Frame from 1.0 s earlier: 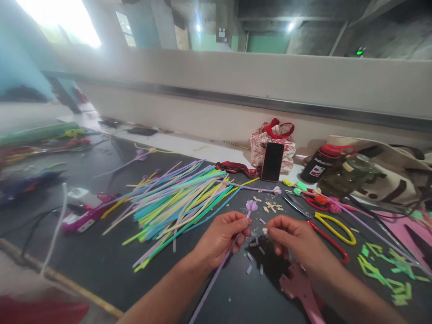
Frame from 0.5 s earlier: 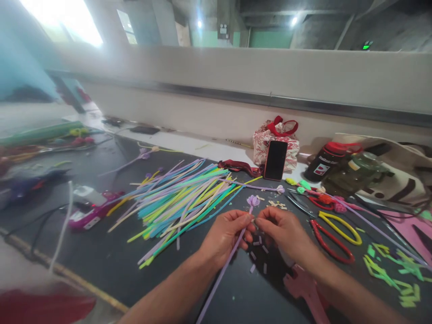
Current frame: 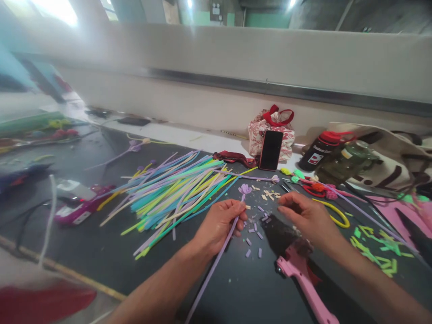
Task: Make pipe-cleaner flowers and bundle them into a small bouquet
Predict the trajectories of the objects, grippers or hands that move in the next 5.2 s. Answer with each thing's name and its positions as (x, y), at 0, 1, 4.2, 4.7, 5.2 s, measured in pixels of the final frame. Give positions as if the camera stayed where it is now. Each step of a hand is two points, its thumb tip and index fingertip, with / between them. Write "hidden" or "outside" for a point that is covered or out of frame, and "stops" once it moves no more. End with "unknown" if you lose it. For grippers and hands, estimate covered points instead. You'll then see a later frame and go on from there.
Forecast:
purple pipe-cleaner flower with long stem: (225, 243) (230, 246) (235, 232) (240, 236) (239, 235)
pink hot glue gun: (302, 277) (302, 277) (318, 268) (349, 265) (337, 259)
small cream pipe-cleaner piece: (248, 207) (254, 215) (252, 210) (256, 216) (255, 213)
left hand: (247, 203)/(244, 214) (254, 211)/(251, 222) (251, 209)/(247, 220) (255, 213)/(250, 223) (253, 212)/(249, 221)
right hand: (280, 209)/(280, 210) (255, 212)/(255, 216) (317, 307)/(314, 266) (352, 285)/(354, 262) (343, 281)/(343, 259)

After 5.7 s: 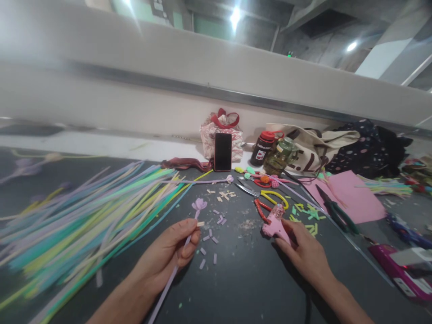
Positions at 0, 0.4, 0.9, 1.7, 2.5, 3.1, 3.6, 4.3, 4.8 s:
purple pipe-cleaner flower with long stem: (181, 256) (182, 261) (176, 262) (172, 270) (165, 261) (163, 269) (173, 261) (169, 265) (168, 266)
pink hot glue gun: (277, 227) (274, 230) (246, 252) stops
small cream pipe-cleaner piece: (200, 224) (204, 227) (198, 227) (204, 226) (188, 230) (220, 194) (205, 216) (204, 227) (205, 227)
left hand: (199, 223)/(195, 234) (203, 225)/(200, 239) (196, 222)/(195, 234) (200, 228)/(206, 237) (177, 210)/(185, 214) (187, 217)/(191, 227) (199, 228)/(197, 239) (199, 229)/(200, 240) (200, 232)/(202, 242)
right hand: (279, 240)/(280, 222) (286, 247)/(286, 230) (199, 226)/(199, 229) (211, 220)/(211, 226) (193, 227)/(196, 233) (224, 192)/(226, 196) (210, 214)/(213, 221) (210, 223)/(210, 228) (210, 223)/(210, 228)

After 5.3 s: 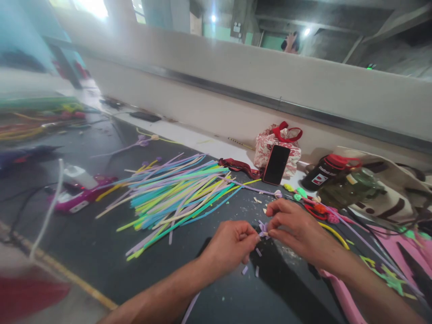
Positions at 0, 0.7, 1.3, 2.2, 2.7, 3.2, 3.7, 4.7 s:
purple pipe-cleaner flower with long stem: (229, 256) (228, 257) (228, 256) (231, 237) (233, 240) (238, 258) (237, 256) (224, 257)
small cream pipe-cleaner piece: (266, 234) (266, 233) (266, 232) (247, 207) (250, 209) (269, 238) (268, 236) (256, 219)
left hand: (259, 238)/(259, 249) (259, 238)/(258, 249) (257, 236)/(257, 249) (245, 211)/(246, 220) (248, 216)/(249, 223) (260, 249)/(258, 259) (259, 246)/(257, 254) (257, 224)/(252, 229)
right hand: (271, 232)/(272, 236) (270, 230)/(271, 234) (272, 227)/(270, 232) (286, 225)/(296, 238) (264, 265)/(260, 279) (279, 270)/(261, 230) (276, 255)/(267, 239) (289, 309)/(286, 309)

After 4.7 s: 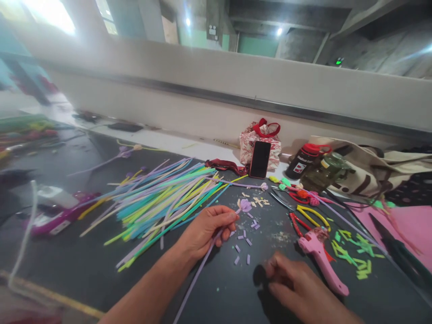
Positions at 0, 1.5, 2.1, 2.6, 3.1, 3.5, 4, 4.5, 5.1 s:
purple pipe-cleaner flower with long stem: (210, 249) (211, 240) (221, 237) (216, 244) stops
pink hot glue gun: (320, 255) (320, 255) (314, 240) (297, 239) (269, 237) (269, 236) (262, 240) (263, 242) (274, 249)
small cream pipe-cleaner piece: (238, 211) (229, 200) (236, 207) (239, 206) stops
left hand: (239, 215)/(235, 220) (229, 207)/(229, 211) (240, 212)/(237, 217) (239, 213)/(234, 220) stops
right hand: (276, 286)/(273, 287) (280, 209)/(279, 211) (329, 269)/(336, 254) unknown

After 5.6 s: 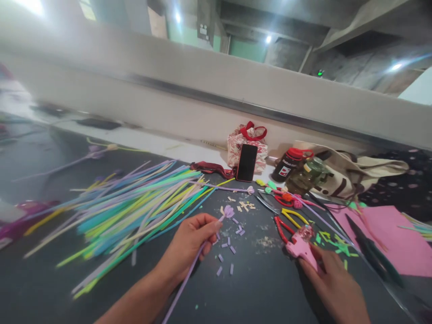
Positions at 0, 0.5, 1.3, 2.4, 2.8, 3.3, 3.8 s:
purple pipe-cleaner flower with long stem: (199, 253) (196, 245) (192, 253) (195, 248) (191, 246) (193, 249) (191, 246)
pink hot glue gun: (303, 248) (285, 249) stops
left hand: (222, 222)/(217, 230) (216, 215)/(211, 224) (214, 216)/(211, 225) (212, 211)/(212, 219) (206, 209)/(207, 220) (210, 213)/(209, 227) (209, 210)/(206, 220)
right hand: (303, 260)/(308, 248) (302, 243)/(298, 239) (249, 207)/(248, 211) (218, 215)/(222, 209) (210, 214)/(213, 215) (214, 216)/(215, 223) (219, 216)/(222, 223)

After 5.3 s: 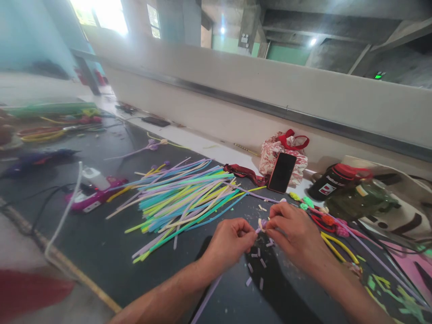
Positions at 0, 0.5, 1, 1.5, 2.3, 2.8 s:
purple pipe-cleaner flower with long stem: (231, 262) (230, 263) (230, 262) (229, 257) (239, 245) (236, 240)
left hand: (257, 235)/(255, 242) (253, 236)/(256, 243) (255, 236)/(255, 244) (257, 229)/(252, 237) (253, 224)/(255, 232) (246, 215)/(249, 221)
right hand: (269, 228)/(267, 231) (269, 226)/(269, 232) (268, 225)/(269, 231) (284, 222)/(279, 224) (265, 228)/(260, 230) (256, 226)/(254, 227)

